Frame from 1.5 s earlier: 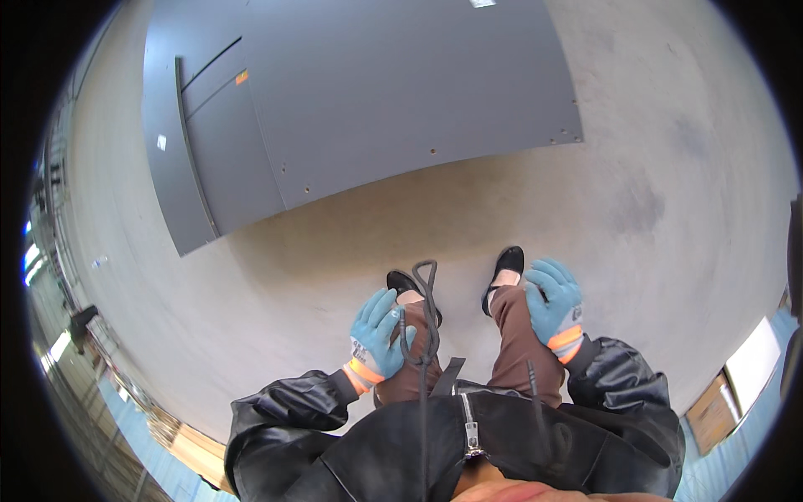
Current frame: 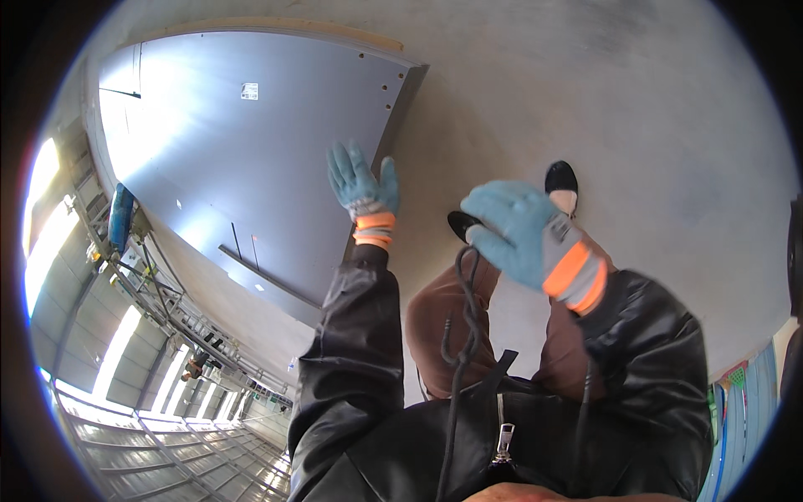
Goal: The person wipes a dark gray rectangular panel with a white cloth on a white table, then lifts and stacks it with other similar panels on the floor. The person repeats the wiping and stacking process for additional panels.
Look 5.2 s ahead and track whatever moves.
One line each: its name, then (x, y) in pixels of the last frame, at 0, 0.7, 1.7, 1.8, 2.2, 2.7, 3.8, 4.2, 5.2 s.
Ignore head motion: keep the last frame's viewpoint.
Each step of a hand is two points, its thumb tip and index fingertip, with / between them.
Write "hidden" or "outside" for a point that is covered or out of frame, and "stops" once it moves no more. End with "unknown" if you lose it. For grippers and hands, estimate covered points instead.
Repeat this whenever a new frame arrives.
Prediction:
large dark gray panel with drilled holes: (238, 144) (256, 138) (253, 140) (251, 139) (239, 143) (235, 142) (234, 150) (238, 136) (255, 135)
left hand: (391, 163)/(358, 142) (386, 131)/(358, 110) (391, 129)/(364, 109) (390, 133)/(360, 114) (299, 227)/(291, 238) (314, 252)/(311, 264) (322, 259)/(329, 264) (333, 154)/(296, 157) (438, 278)/(424, 255)
right hand: (484, 227)/(477, 202) (420, 73)/(406, 51) (429, 56)/(416, 38) (443, 50)/(433, 33) (435, 69)/(428, 49) (425, 72)/(414, 56) (395, 65)/(393, 62) (398, 63)/(394, 53) (651, 273)/(653, 273)

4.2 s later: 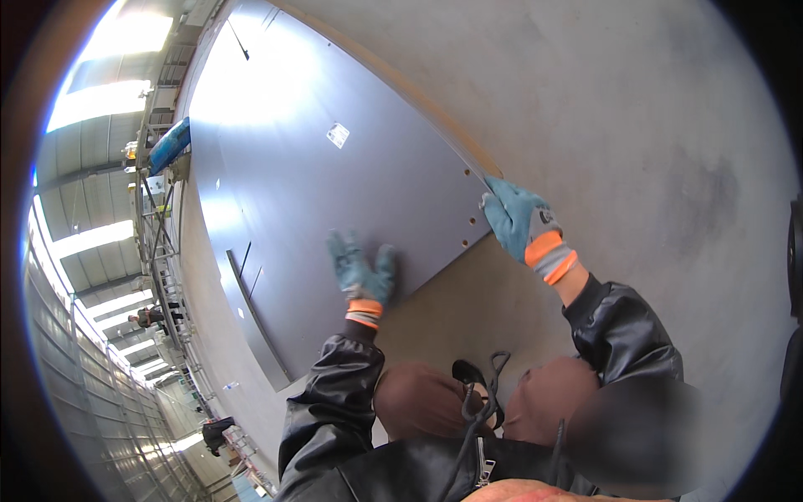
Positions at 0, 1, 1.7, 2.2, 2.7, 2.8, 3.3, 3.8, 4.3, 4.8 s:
large dark gray panel with drilled holes: (301, 169) (316, 179) (316, 179) (316, 179) (316, 179) (316, 179) (316, 179) (298, 189) (302, 189) (294, 191)
left hand: (379, 251)/(342, 232) (426, 436)/(421, 405) (351, 325)/(369, 318) outside outside outside/(249, 0) (284, 7)/(268, 24) (310, 23)/(280, 32) stops
right hand: (491, 198)/(490, 185) (628, 472)/(630, 471) unknown

